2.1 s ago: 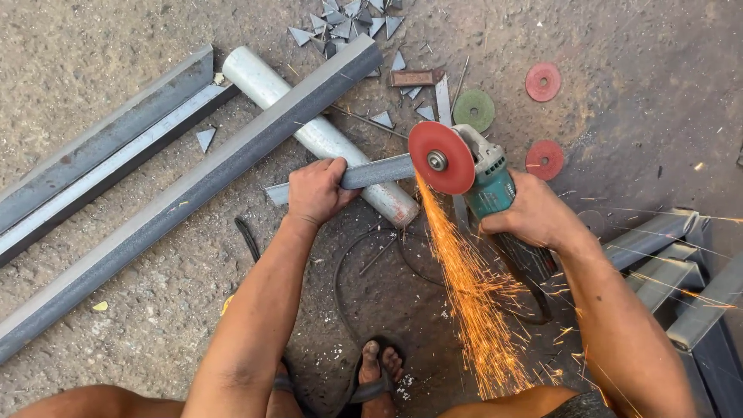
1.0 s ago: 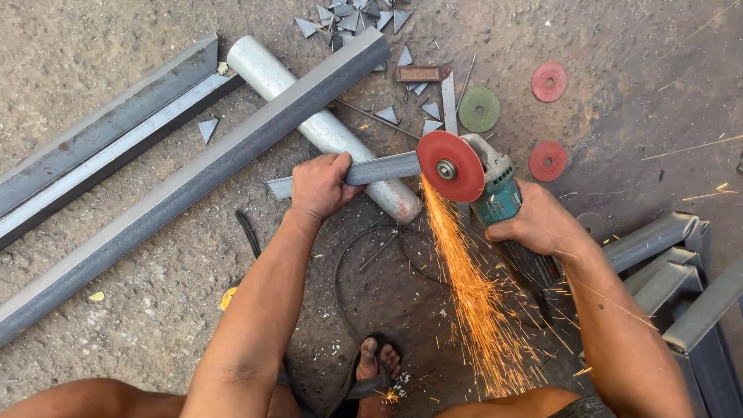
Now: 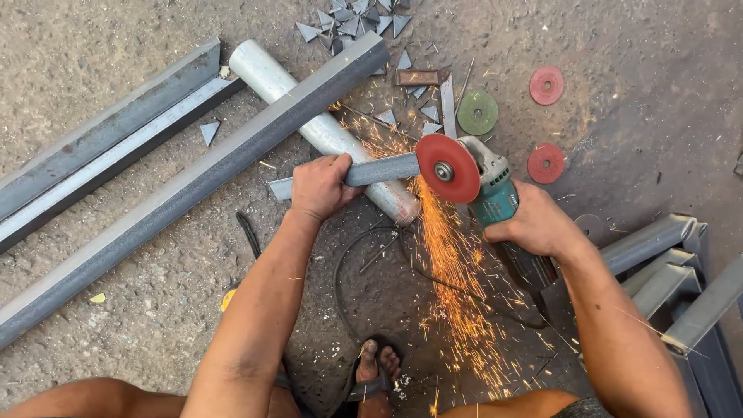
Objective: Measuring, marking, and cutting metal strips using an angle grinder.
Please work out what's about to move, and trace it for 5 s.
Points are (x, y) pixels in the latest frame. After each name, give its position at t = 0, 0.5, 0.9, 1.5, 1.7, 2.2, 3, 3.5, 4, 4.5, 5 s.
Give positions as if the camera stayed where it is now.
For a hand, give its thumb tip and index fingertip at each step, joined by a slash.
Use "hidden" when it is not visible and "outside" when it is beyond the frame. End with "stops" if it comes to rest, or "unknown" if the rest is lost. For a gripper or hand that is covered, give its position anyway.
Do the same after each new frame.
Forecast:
teal angle grinder with red disc: (493, 202) (481, 214) (491, 207) (503, 197) (516, 200) (509, 216) (468, 218) (460, 215) (460, 218) (462, 212) (461, 211)
short angle iron piece: (354, 175) (353, 176) (352, 175) (354, 187) (356, 194) (351, 202) (349, 197) stops
left hand: (367, 185)/(343, 173) (366, 183)/(342, 173) (366, 181)/(342, 173) (373, 207)/(353, 194) (362, 202)/(359, 198) (342, 214)/(347, 185) (355, 211)/(347, 189) stops
right hand: (487, 237)/(494, 207) (473, 242)/(484, 214) (480, 238)/(492, 209) (484, 225)/(502, 195) (497, 226)/(517, 198) (488, 241)/(522, 207) (473, 250)/(495, 207) (463, 248)/(488, 203) (465, 244)/(487, 202) (467, 240)/(491, 198) (467, 239)/(488, 196)

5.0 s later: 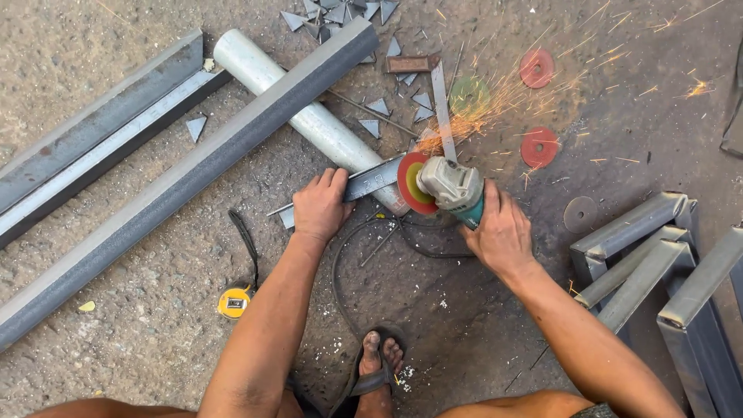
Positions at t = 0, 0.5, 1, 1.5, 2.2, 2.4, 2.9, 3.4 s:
teal angle grinder with red disc: (460, 197) (460, 207) (461, 210) (461, 215) (463, 223) (489, 214) (517, 194) (519, 190)
left hand: (353, 202)/(343, 182) (353, 203)/(342, 183) (354, 203)/(343, 183) (354, 202)/(342, 182) (353, 202)/(341, 182) (351, 201)/(336, 177) (459, 248)/(436, 231) (502, 287)/(473, 248)
right hand: (467, 226)/(486, 180) (465, 229)/(487, 191) (466, 229)/(489, 193) (464, 236)/(488, 198) (467, 238)/(488, 202) (485, 241)/(512, 203) (496, 207)/(508, 200) (505, 199)/(505, 198)

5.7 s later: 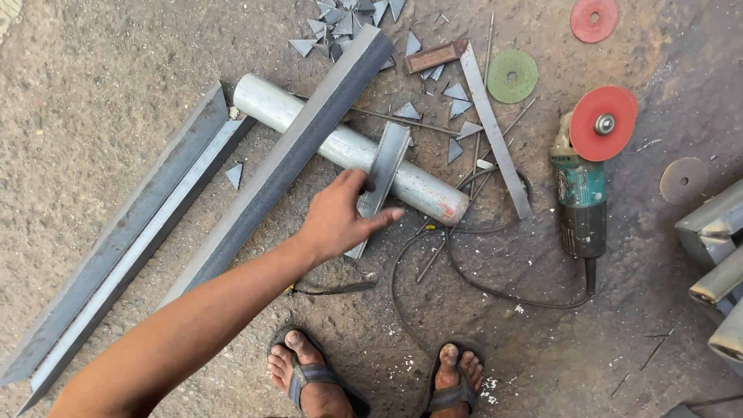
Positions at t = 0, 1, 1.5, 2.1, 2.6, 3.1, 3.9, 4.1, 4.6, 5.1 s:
short angle iron piece: (380, 186) (393, 204) (378, 195) (373, 195) (346, 247) (346, 247) (402, 195) (404, 197) (406, 200) (396, 200)
try square with brown handle: (485, 110) (485, 110) (485, 110) (501, 101) (504, 142) (337, 73) (381, 178) (379, 173) (373, 178) (372, 183)
left hand: (397, 205)/(375, 192) (386, 208)/(391, 197) (380, 199)/(370, 173) (376, 206)/(374, 180) (480, 92)/(498, 32) (369, 96)/(397, 91) (395, 216)/(413, 188) (389, 221)/(415, 196) (395, 220)/(434, 188) (378, 234)/(417, 188)

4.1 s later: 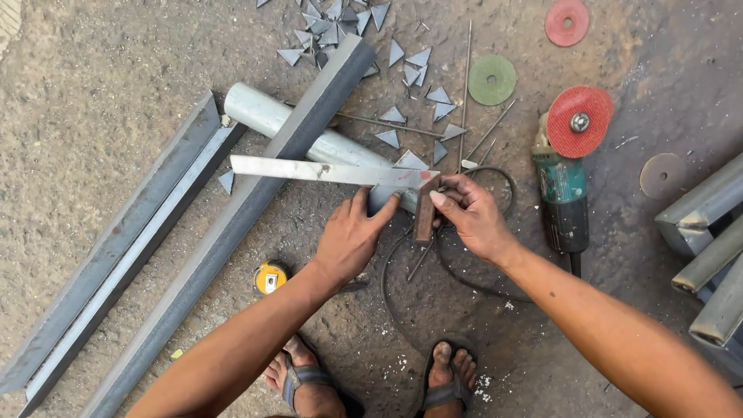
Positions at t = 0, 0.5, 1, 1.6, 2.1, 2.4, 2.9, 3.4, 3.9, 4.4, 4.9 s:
try square with brown handle: (360, 175) (354, 180) (354, 185) (356, 169) (355, 176) (346, 187) (349, 191) (351, 186) stops
left hand: (371, 221)/(395, 197) (376, 220)/(411, 188) (361, 234)/(395, 189) (378, 224)/(414, 187) (363, 227)/(407, 177) (358, 233)/(397, 184) (365, 231)/(403, 184) (367, 226)/(413, 181) stops
right hand: (432, 196)/(430, 186) (424, 189)/(424, 185) (421, 184)/(421, 178) (437, 185)/(439, 182) (428, 173)/(432, 170) (415, 181)/(420, 178) (423, 187)/(425, 185) stops

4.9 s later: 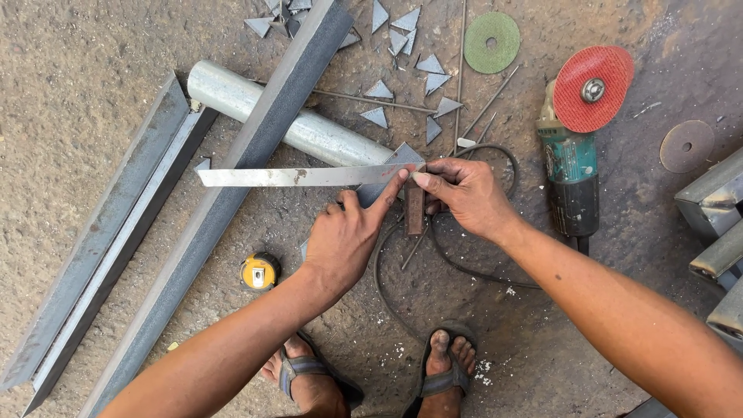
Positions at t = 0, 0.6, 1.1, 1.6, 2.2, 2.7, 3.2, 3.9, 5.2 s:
small white chalk piece: (467, 143) (467, 143) (467, 143) (467, 143) (467, 143) (467, 143) (464, 143) (410, 142) (376, 155)
right hand: (418, 174)/(416, 172) (417, 174)/(415, 170) (417, 175)/(414, 170) (418, 172)/(414, 170) (414, 172)/(414, 168) (427, 172)/(426, 161) (460, 153)/(464, 143) (418, 142)/(413, 125) (386, 163)/(383, 158)

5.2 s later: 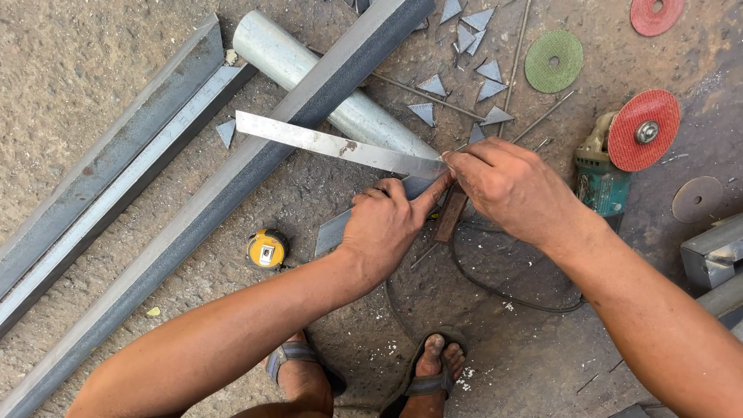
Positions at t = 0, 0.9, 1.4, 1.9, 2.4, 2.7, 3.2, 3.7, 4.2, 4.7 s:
short angle iron piece: (406, 190) (410, 192) (409, 190) (411, 189) (409, 190) (410, 189) (406, 188) (406, 181) (383, 169) (384, 164)
try square with brown handle: (371, 156) (377, 156) (375, 156) (377, 156) (374, 154) (376, 154) (376, 156) (485, 101) (450, 330) (410, 304)
small white chalk piece: (445, 158) (501, 177) (483, 167) (485, 169) (449, 162) (440, 155) (475, 264) (441, 279) (441, 279) hidden
left hand: (403, 211)/(447, 172) (407, 205)/(456, 174) (403, 214)/(452, 171) (403, 216)/(453, 171) (403, 216)/(450, 171) (403, 216)/(448, 172) (396, 209)/(449, 172) (378, 210)/(407, 170) (359, 187)/(391, 151) (360, 181)/(381, 154)
right hand: (452, 168)/(448, 162) (524, 190)/(510, 180) (500, 177)/(494, 172) (502, 178)/(496, 177) (465, 169)/(458, 168) (456, 167)/(451, 165) (477, 253)/(473, 245) (534, 201)/(527, 216) (511, 367)/(508, 375) (567, 240)/(596, 235)

